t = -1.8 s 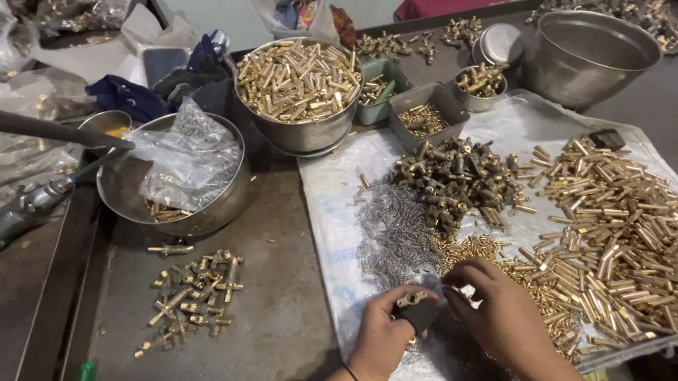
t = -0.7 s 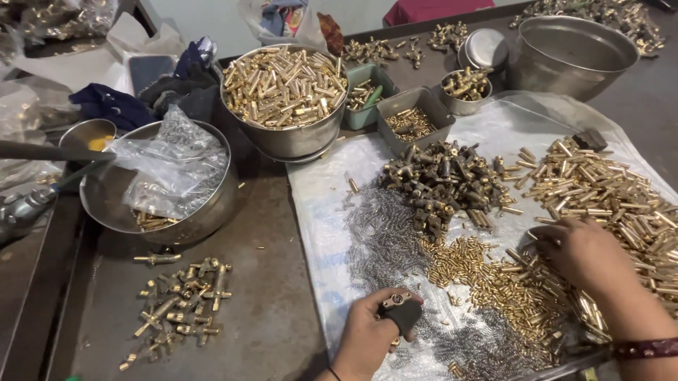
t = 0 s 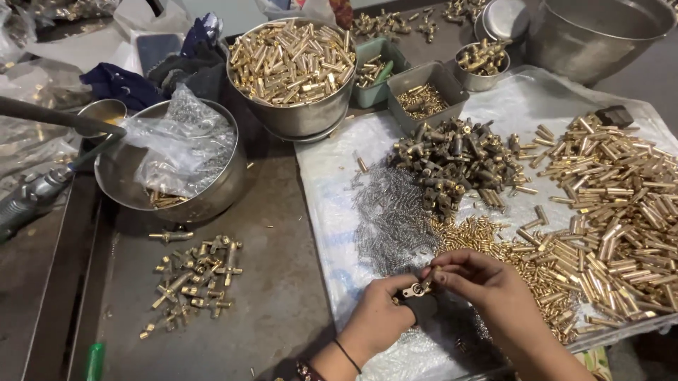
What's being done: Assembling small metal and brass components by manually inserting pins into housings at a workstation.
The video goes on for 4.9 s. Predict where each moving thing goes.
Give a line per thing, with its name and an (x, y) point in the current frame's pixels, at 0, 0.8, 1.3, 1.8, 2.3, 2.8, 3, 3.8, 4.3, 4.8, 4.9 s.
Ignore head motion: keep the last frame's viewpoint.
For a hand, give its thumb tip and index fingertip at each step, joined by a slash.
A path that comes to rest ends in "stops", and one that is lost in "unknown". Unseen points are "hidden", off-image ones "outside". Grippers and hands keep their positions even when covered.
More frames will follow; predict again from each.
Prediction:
dark brass valve housing: (414, 291) (398, 313) (393, 309) (391, 308) (390, 308) (368, 286) hidden hidden hidden hidden hidden
dark brass valve housing: hidden hidden hidden hidden hidden hidden hidden hidden (473, 188) (398, 277) (403, 273)
left hand: (427, 303)/(431, 290) (412, 283)/(426, 291) (399, 264)/(415, 290) (390, 272)/(409, 285) (390, 268)/(404, 279) (368, 253)/(385, 269) (272, 254)/(276, 242) (408, 281)/(421, 282) (403, 273)/(416, 265) (408, 292)/(412, 274) (408, 287)/(411, 272)
right hand: (444, 276)/(436, 264) (466, 267)/(462, 249) (458, 276)/(460, 264) (425, 289)/(422, 271) (417, 301)/(413, 276) (440, 283)/(441, 268) (498, 225)/(504, 207) (486, 177)/(496, 163) (470, 203)/(481, 191) (446, 253)/(441, 238) (445, 253)/(446, 240)

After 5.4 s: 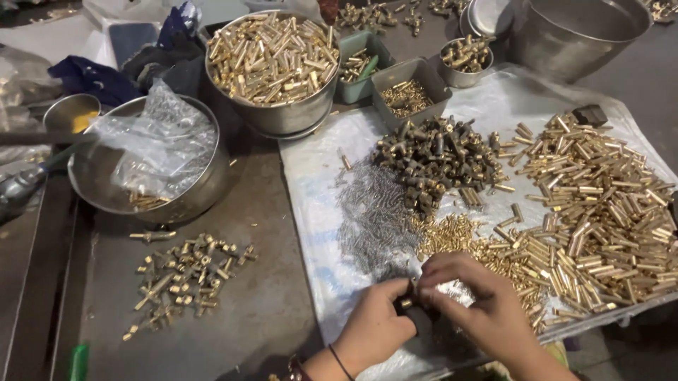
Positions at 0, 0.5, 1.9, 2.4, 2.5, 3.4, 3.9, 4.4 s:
dark brass valve housing: (406, 302) (407, 263) (388, 292) (391, 279) (392, 280) (397, 293) (396, 299) hidden
left hand: (415, 320)/(426, 303) (411, 285)/(420, 264) (392, 264)/(403, 292) (387, 243)/(402, 276) (385, 250)/(397, 277) (400, 258)/(402, 289) (399, 263)/(405, 293) (260, 250)/(248, 229)
right hand: (431, 299)/(428, 289) (516, 211)/(527, 208) (432, 273)/(427, 260) (426, 278)/(417, 259) (418, 280)/(414, 265) (411, 287)/(414, 277) (407, 294)/(410, 285) (469, 196)/(474, 181)

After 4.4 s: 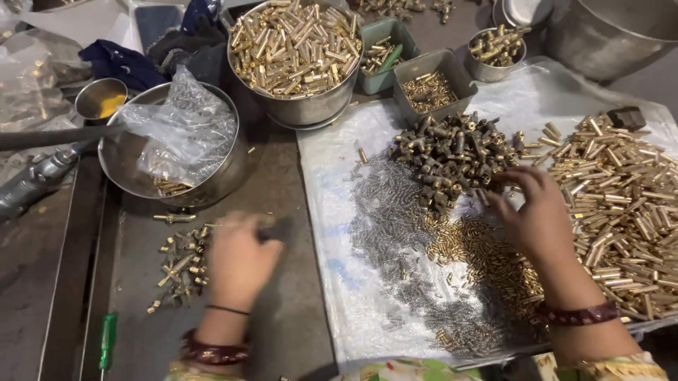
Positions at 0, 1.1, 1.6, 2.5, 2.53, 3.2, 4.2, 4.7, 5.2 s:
dark brass valve housing: hidden (421, 261) (428, 271) (433, 276) (432, 280) (425, 279) (431, 272) (441, 287) (433, 302)
dark brass valve housing: hidden (488, 208) (517, 201) hidden hidden (541, 198) stops
brass cylindrical pin: hidden hidden hidden hidden hidden hidden (473, 239) (453, 277) hidden
left hand: (273, 243)/(261, 221) (434, 276)/(436, 246) (438, 281)/(448, 267) (437, 298)/(453, 286) (438, 298)/(453, 286) (429, 298)/(442, 279) (433, 290)/(445, 274) (444, 312)/(453, 295) (443, 283)/(451, 295)
right hand: (489, 200)/(496, 184) (499, 219)/(510, 207) (517, 213)/(527, 197) (492, 213)/(500, 207) (491, 213)/(499, 207) (450, 271)/(450, 258) (487, 252)/(485, 223) (466, 273)/(464, 265) (457, 293)/(454, 275)

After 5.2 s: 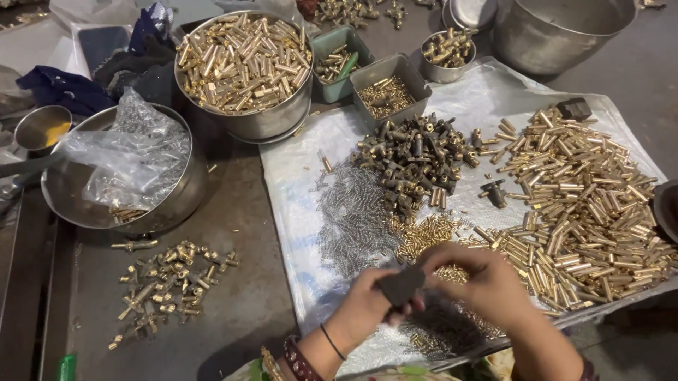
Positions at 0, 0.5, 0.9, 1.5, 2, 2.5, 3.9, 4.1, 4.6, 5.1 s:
dark brass valve housing: (403, 303) (379, 284) (384, 290) (386, 293) hidden hidden hidden hidden hidden hidden
dark brass valve housing: (494, 193) (494, 193) (494, 193) (494, 193) (491, 192) (477, 196) (400, 263) (404, 259) (413, 274) (401, 280)
left hand: (410, 283)/(419, 294) (380, 256)/(392, 277) (383, 260)/(398, 288) (381, 266)/(394, 283) (403, 274)/(412, 283) (390, 282)/(404, 271) (398, 289)/(407, 268) (392, 288)/(399, 253) (409, 287)/(404, 264) (415, 295)/(408, 279)
right hand: (424, 291)/(420, 274) (424, 281)/(429, 269) (421, 278)/(429, 271) (403, 289)/(407, 276) (469, 210)/(475, 194) (474, 202)/(481, 191) (414, 273)/(410, 257) (418, 270)/(418, 261) (468, 234)/(458, 213) (498, 209)/(499, 201)

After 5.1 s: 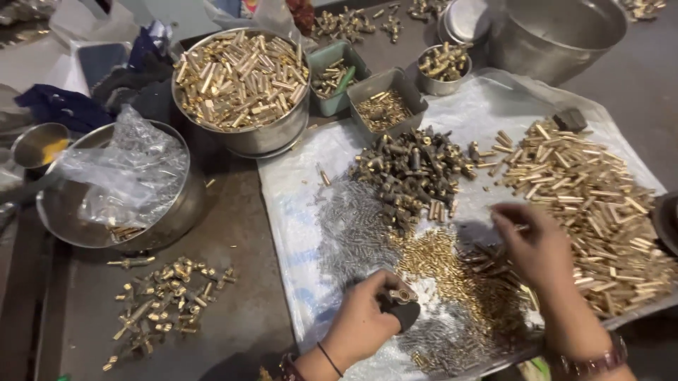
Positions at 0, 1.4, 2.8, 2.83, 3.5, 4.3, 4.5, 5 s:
dark brass valve housing: (399, 296) (387, 291) (404, 304) (407, 304) (391, 291) (377, 330) (372, 314) (376, 309)
brass cylindrical pin: hidden hidden (454, 206) (451, 205) (407, 284) hidden hidden hidden
left hand: (413, 311)/(407, 293) (396, 305)/(410, 290) (422, 318)/(427, 309) (424, 320)/(430, 309) (394, 313)/(407, 288) (398, 300)/(407, 317) (382, 280)/(392, 305) (377, 270)/(396, 298)
right hand: (496, 220)/(498, 210) (486, 222)/(492, 215) (454, 220)/(461, 210) (453, 215)/(462, 207) (419, 280)/(411, 268) (407, 311)/(403, 291) (444, 275)/(440, 262) (431, 288)/(428, 272)

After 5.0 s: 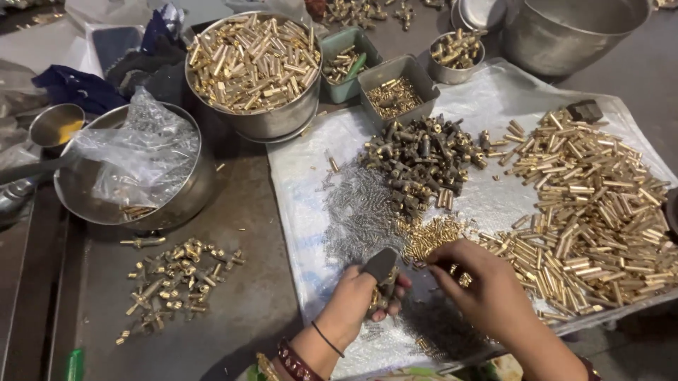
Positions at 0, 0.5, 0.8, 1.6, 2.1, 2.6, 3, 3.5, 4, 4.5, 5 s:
dark brass valve housing: (382, 292) (384, 296) (389, 305) hidden hidden hidden hidden hidden hidden hidden hidden
dark brass valve housing: hidden hidden hidden (407, 251) (390, 273) (386, 281) (328, 273) (304, 253) (406, 300) (399, 291) (401, 293)
brass cylindrical pin: hidden hidden hidden hidden hidden hidden hidden hidden (506, 203) (418, 270) (418, 287)
left hand: (384, 257)/(402, 285) (378, 263)/(393, 277) (392, 270)/(410, 288) (397, 274)/(402, 259) (404, 281)/(413, 277) (398, 295)/(407, 276) (341, 283)/(354, 263) (306, 277)/(318, 245) (405, 319)/(418, 306) (403, 311)/(416, 298) (407, 313)/(417, 300)
right hand: (437, 274)/(434, 259) (405, 292)/(404, 280) (407, 300)/(414, 292) (431, 235)/(432, 220) (427, 208)/(428, 199) (403, 280)/(399, 268) (427, 268)/(425, 259) (521, 221)/(523, 215) (511, 211)/(512, 205) (430, 274)/(424, 263) (431, 296)/(429, 287)

